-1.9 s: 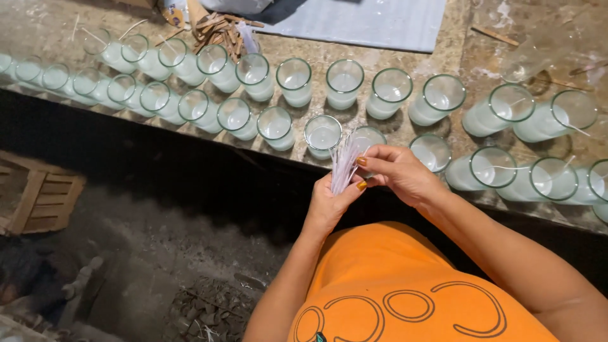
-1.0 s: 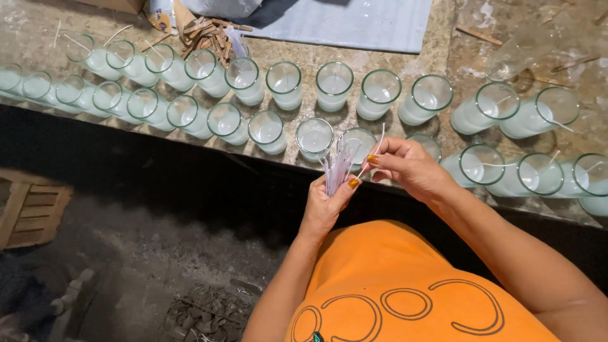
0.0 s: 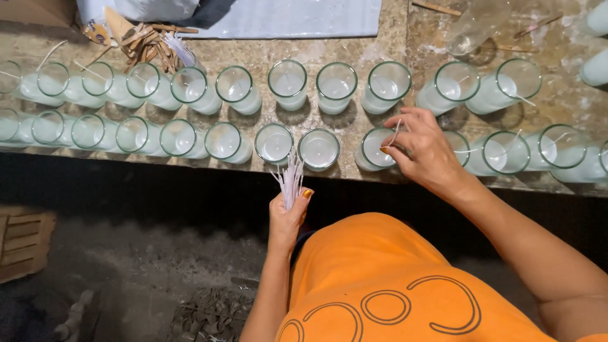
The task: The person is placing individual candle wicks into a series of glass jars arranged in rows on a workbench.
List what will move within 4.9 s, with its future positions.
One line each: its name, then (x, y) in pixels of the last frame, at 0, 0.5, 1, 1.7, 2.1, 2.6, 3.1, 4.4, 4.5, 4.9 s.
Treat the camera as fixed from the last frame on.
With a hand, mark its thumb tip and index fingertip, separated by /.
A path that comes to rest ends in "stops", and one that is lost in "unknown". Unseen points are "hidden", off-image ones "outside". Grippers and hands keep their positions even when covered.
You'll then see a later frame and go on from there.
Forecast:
bundle of white wicks: (290, 182) (288, 186) (289, 185) (245, 211) (219, 212) (204, 221) (223, 208) (229, 207) (230, 209) (207, 225)
single white wick: (395, 135) (388, 137) (383, 135) (383, 135) (383, 135) (383, 135) (383, 135) hidden hidden hidden
single white wick: hidden hidden hidden (248, 205) (233, 208) (253, 176) (329, 148) hidden hidden hidden
left hand: (309, 192)/(311, 197) (308, 195)/(309, 197) (307, 196)/(311, 195) (262, 221)/(267, 221) (235, 218)/(246, 219) (226, 223)/(233, 226) (240, 213)/(246, 213) (240, 217)/(253, 214) (239, 220)/(253, 216) (221, 233)/(235, 231)
right hand: (385, 148)/(386, 146) (383, 149)/(383, 148) (385, 152)/(386, 141) (253, 201)/(253, 194) (235, 198)/(237, 192) (254, 181)/(251, 176) (319, 145)/(318, 146) (248, 193)/(242, 183) (235, 200)/(225, 190) (226, 205)/(222, 202)

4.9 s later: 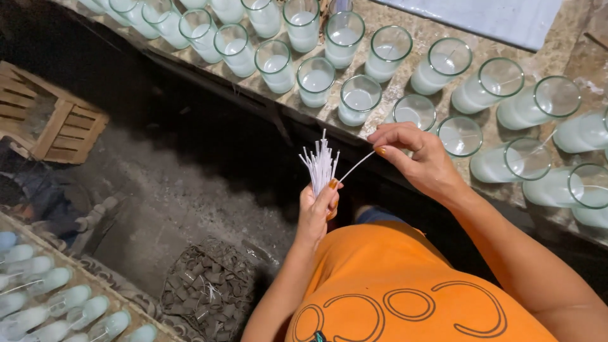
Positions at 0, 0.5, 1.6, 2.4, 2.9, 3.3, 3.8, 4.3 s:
bundle of white wicks: (320, 169) (332, 151) (331, 141) (338, 134) (416, 113) (477, 133) (493, 129) (406, 111)
single white wick: (361, 161) (396, 129) (421, 109) hidden hidden hidden hidden hidden
left hand: (334, 182)/(342, 185) (346, 165)/(346, 171) (346, 150)/(346, 158) (347, 146)/(356, 151) (425, 137)/(421, 143) (468, 153)/(451, 154) (484, 151)/(492, 149) (408, 139)/(411, 139)
right hand: (377, 152)/(372, 147) (406, 127)/(402, 119) (424, 113)/(423, 109) (411, 115)/(406, 102) (443, 109)/(443, 115) (498, 130)/(496, 131) (523, 144)/(522, 144) (440, 116)/(439, 117)

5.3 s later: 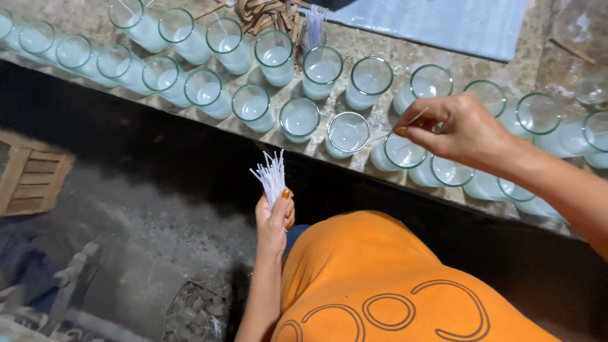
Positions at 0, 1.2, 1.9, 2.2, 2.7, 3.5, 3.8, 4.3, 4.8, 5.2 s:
bundle of white wicks: (272, 179) (265, 175) (242, 183) (217, 190) (211, 176) (212, 168) (217, 160) (235, 121) (212, 122) (205, 118)
single white wick: (397, 128) (347, 131) hidden hidden hidden hidden hidden hidden hidden hidden
single white wick: hidden hidden hidden (234, 189) (283, 118) (298, 116) (303, 116) (299, 112) (306, 114) (304, 116)
left hand: (286, 192)/(289, 195) (274, 190)/(282, 190) (250, 197)/(253, 200) (229, 202)/(234, 207) (221, 190)/(223, 198) (221, 179)/(223, 188) (228, 170)/(230, 179) (249, 134)/(248, 146) (225, 129)/(225, 142) (217, 127)/(216, 138)
right hand: (402, 135)/(397, 131) (349, 132)/(351, 129) (254, 182)/(255, 175) (242, 180)/(243, 174) (292, 120)/(290, 116) (300, 116)/(301, 116) (307, 116)/(308, 116) (300, 117)/(301, 112) (308, 116)/(309, 117) (306, 121)/(306, 120)

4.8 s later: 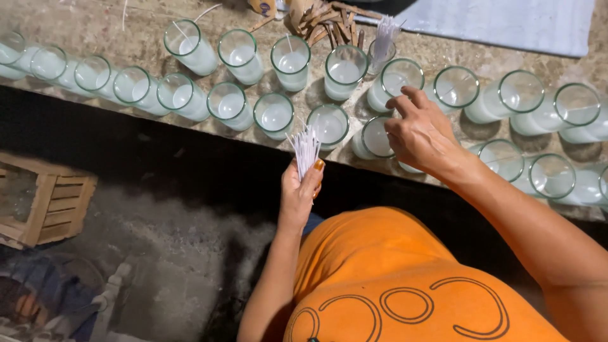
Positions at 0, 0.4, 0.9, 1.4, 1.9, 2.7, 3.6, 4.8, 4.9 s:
bundle of white wicks: (305, 154) (298, 151) (294, 145) (309, 153) (300, 157) (264, 170) (252, 157) (215, 152) (217, 147)
single white wick: hidden hidden hidden hidden (325, 145) (331, 128) hidden hidden hidden
left hand: (321, 161)/(318, 174) (312, 159)/(310, 171) (305, 156)/(310, 161) (319, 167)/(317, 175) (309, 175)/(308, 178) (276, 181)/(278, 185) (258, 173)/(268, 172) (224, 165)/(234, 168) (225, 160)/(235, 163)
right hand: (391, 136)/(392, 136) (389, 140)/(387, 139) (382, 146)/(380, 137) (325, 157)/(326, 150) (324, 150)/(326, 148) (335, 128)/(336, 129) (321, 127)/(320, 114) (270, 107)/(269, 97) (272, 108)/(269, 99)

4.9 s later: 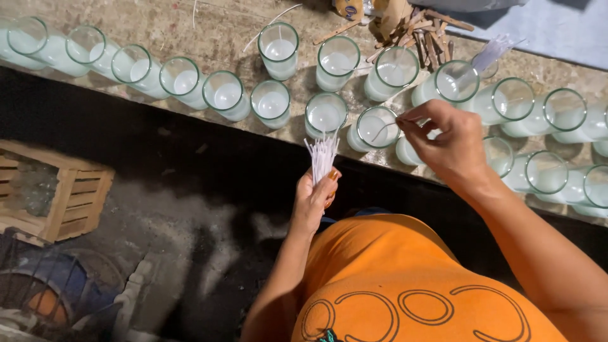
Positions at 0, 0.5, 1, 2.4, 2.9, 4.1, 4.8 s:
bundle of white wicks: (321, 160) (326, 155) (325, 155) (303, 126) (328, 131) (314, 162) (291, 154)
single white wick: hidden hidden hidden hidden (395, 124) (375, 123) hidden
left hand: (333, 174)/(337, 176) (339, 167)/(342, 170) (338, 165)/(342, 168) (327, 137)/(332, 145) (351, 143)/(359, 147) (320, 174)/(337, 169) (304, 170)/(313, 170)
right hand: (400, 125)/(400, 116) (390, 125)/(389, 122) (385, 127)/(386, 123) (438, 91)/(441, 86) (399, 127)/(395, 120) (378, 125)/(379, 123) (316, 146)/(314, 142)

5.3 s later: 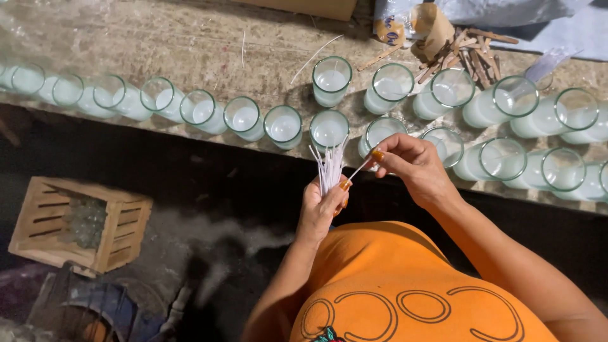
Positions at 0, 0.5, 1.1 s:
bundle of white wicks: (330, 169) (309, 158) (299, 145)
single white wick: (362, 166) (365, 175) (381, 160)
left hand: (346, 184)/(350, 185) (330, 170)/(334, 177) (322, 154)/(329, 155)
right hand: (375, 156)/(375, 152) (370, 164)/(371, 160) (397, 143)/(397, 142)

